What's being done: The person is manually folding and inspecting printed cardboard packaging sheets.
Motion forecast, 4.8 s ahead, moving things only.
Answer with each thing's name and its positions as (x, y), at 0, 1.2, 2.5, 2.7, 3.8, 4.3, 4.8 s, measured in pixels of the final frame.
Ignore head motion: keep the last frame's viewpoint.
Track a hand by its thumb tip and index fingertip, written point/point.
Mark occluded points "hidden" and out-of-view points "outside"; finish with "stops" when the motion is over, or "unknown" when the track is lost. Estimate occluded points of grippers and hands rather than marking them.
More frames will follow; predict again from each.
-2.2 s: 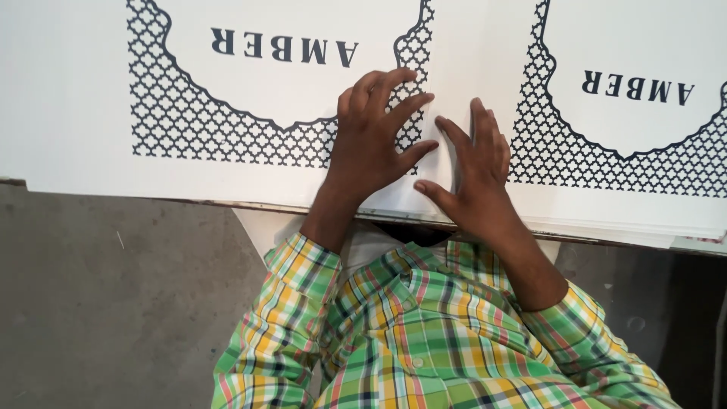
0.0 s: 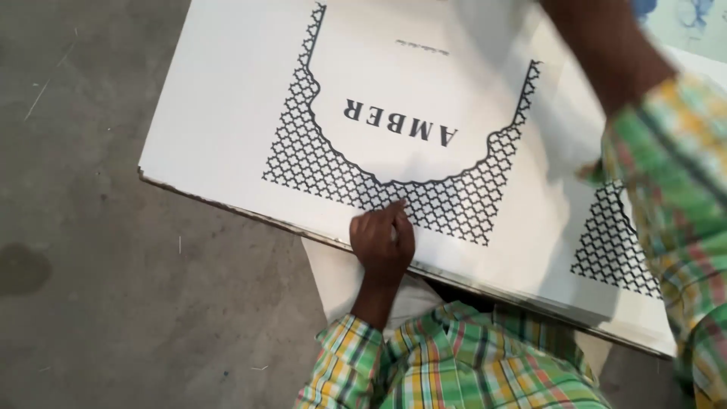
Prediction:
white AMBER printed sheet: hidden (348, 108) (360, 106) (371, 113) stops
left hand: (399, 216)/(400, 204) (309, 201)/(266, 198) (383, 215)/(371, 201) (420, 225)/(423, 224) (530, 253)/(537, 218) (505, 237)/(508, 212) (491, 246)/(500, 237)

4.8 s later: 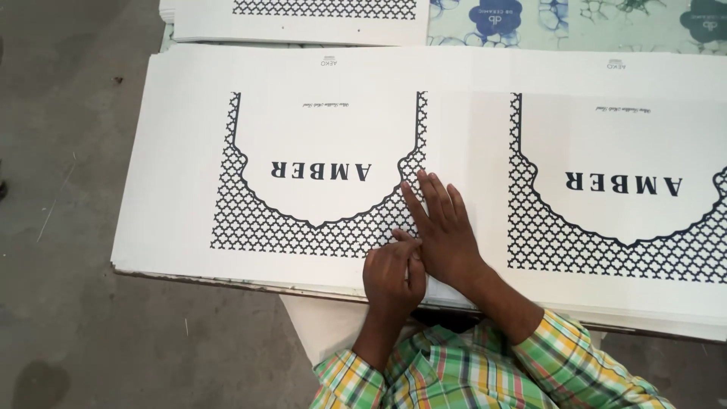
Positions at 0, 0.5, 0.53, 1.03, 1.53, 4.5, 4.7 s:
left hand: (413, 252)/(417, 242) (411, 246)/(413, 236) (411, 246)/(413, 236) (410, 246)/(413, 237) (420, 238)/(399, 212) (432, 210)/(426, 190) (428, 217)/(427, 198)
right hand: (395, 231)/(407, 183) (393, 229)/(403, 181) (393, 228)/(403, 181) (392, 228)/(401, 180) (397, 208)/(410, 162) unknown

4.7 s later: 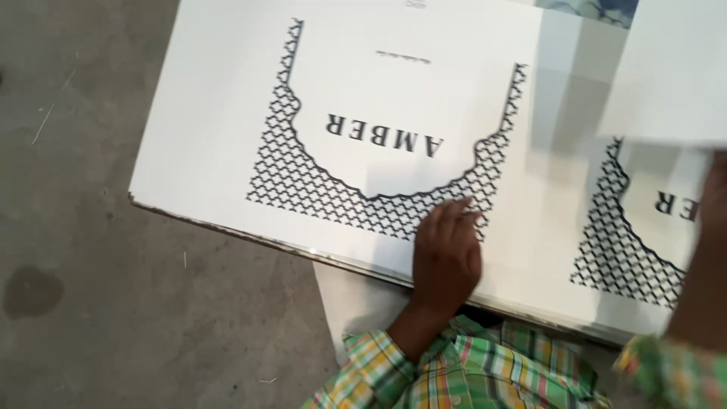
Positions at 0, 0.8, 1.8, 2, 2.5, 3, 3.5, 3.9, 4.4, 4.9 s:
white AMBER printed sheet: hidden (704, 216) (690, 217) (684, 217) (677, 224) (667, 225) stops
left hand: (472, 236)/(475, 215) (495, 243)/(500, 200) (493, 250)/(497, 211) (489, 251)/(494, 212) (488, 251)/(494, 215) (487, 254)/(493, 217) (488, 257)/(491, 218) (488, 256)/(492, 218) (487, 257)/(492, 221) (482, 253)/(482, 213)

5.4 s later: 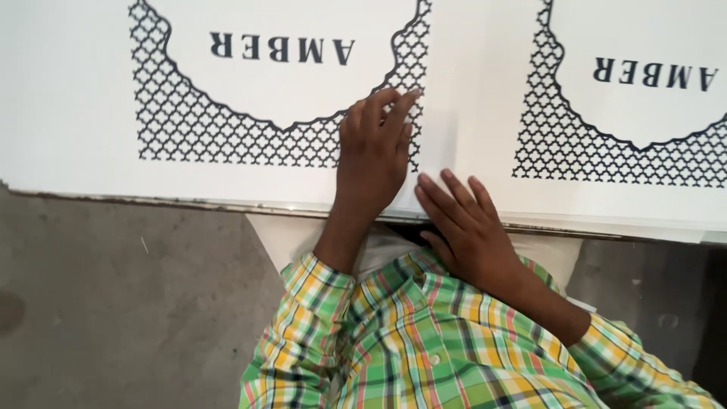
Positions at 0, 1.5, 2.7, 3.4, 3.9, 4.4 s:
left hand: (409, 130)/(416, 93) (433, 161)/(424, 110) (423, 143)/(426, 105) (413, 144)/(415, 110) (343, 183)/(342, 170) (340, 186)/(337, 171)
right hand: (424, 233)/(419, 189) (425, 214)/(422, 205) (437, 187)/(433, 176) outside unknown

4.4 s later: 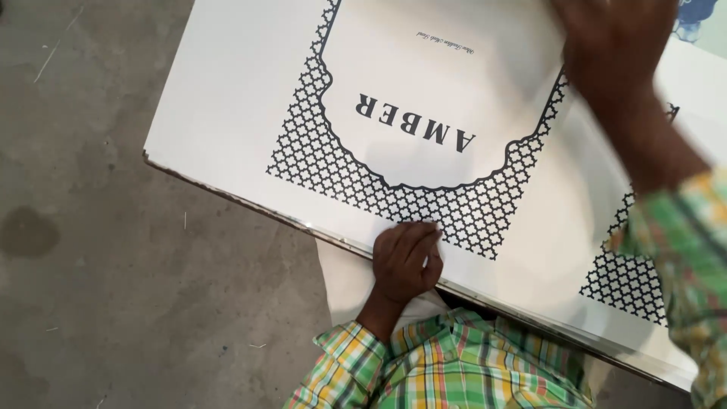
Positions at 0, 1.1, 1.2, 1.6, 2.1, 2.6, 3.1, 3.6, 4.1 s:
left hand: (432, 244)/(434, 231) (378, 241)/(369, 213) (377, 241)/(368, 212) (376, 239)/(367, 209) (375, 243)/(364, 213) (375, 242)/(366, 211) (383, 237)/(374, 209) (501, 308)/(505, 281) (466, 268)/(466, 257)

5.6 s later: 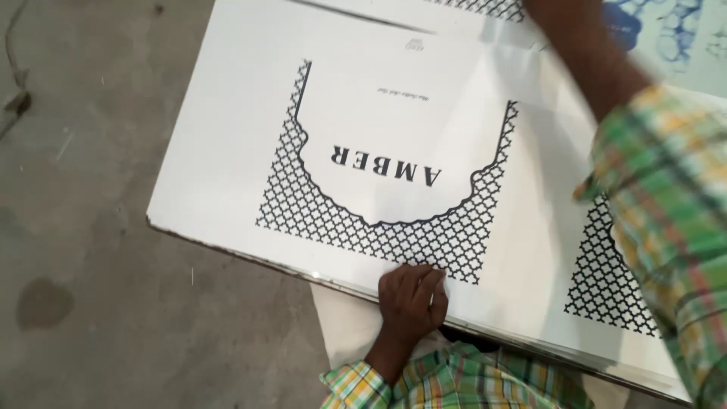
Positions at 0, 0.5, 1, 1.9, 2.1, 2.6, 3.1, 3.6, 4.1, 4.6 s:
white AMBER printed sheet: hidden hidden (671, 125) (678, 233) (669, 235) (662, 234) (654, 235) stops
left hand: (438, 279)/(438, 268) (436, 274)/(438, 266) (442, 281)/(445, 272) (478, 246)/(485, 214) (496, 263)/(497, 216) (490, 262)/(496, 221) (488, 259)/(497, 221) (484, 256)/(495, 221) stops

